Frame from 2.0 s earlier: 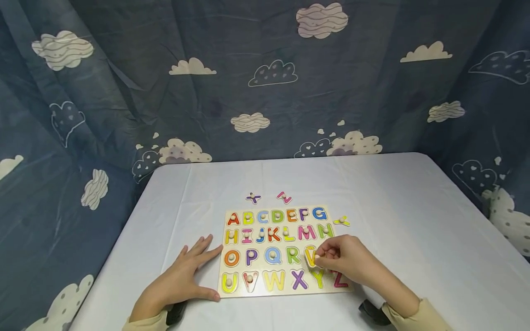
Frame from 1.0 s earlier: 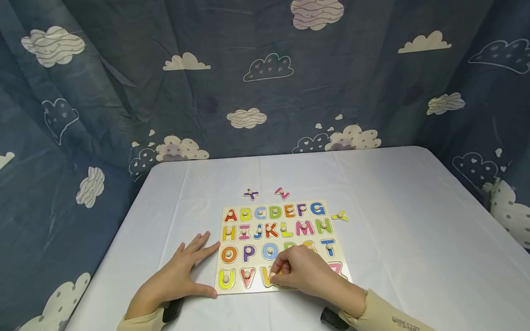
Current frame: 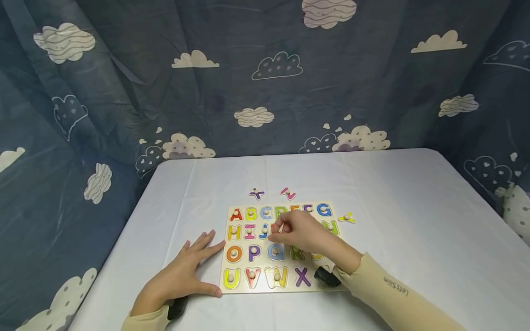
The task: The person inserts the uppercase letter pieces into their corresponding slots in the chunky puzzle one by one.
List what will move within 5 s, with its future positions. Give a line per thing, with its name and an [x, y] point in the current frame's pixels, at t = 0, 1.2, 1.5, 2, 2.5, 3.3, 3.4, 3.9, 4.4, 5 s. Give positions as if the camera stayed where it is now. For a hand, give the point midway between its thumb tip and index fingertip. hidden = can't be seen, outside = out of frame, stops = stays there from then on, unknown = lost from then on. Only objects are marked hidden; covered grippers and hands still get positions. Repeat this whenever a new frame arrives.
purple letter X piece: [257, 193] [256, 193] [256, 194] [256, 194] [261, 192] [290, 197] [293, 199] [311, 218] [316, 243] [303, 272]
right hand: [280, 237] [265, 191] [263, 192] [263, 193] [270, 190] [299, 197] [302, 199] [319, 218] [324, 242] [313, 272]

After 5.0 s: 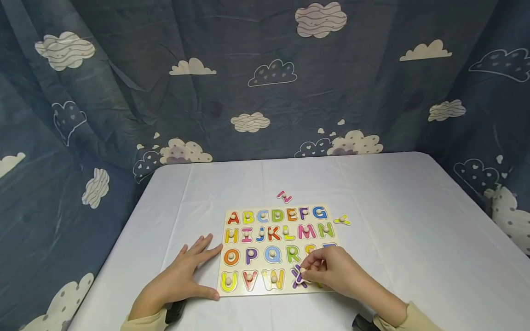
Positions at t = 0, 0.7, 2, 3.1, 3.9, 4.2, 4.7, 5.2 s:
yellow letter Y piece: [342, 220] [342, 220] [342, 221] [345, 230] [319, 274] stops
right hand: [309, 273] [305, 278] [347, 221] [351, 231] [329, 272] [327, 276] [325, 278] [319, 246]

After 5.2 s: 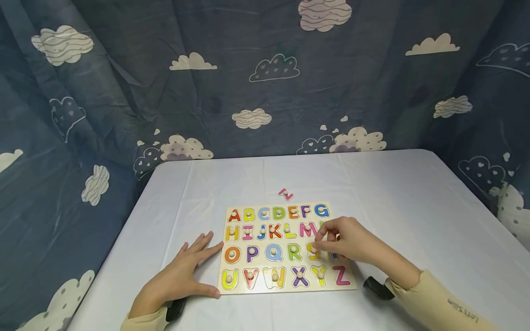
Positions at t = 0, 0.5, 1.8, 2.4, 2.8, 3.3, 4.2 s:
pink letter Z piece: [286, 194] [286, 194] [288, 197] [283, 192] [288, 193] [288, 192] [335, 219]
right hand: [321, 245] [301, 195] [295, 195] [294, 191] [294, 194] [296, 193] [341, 222]

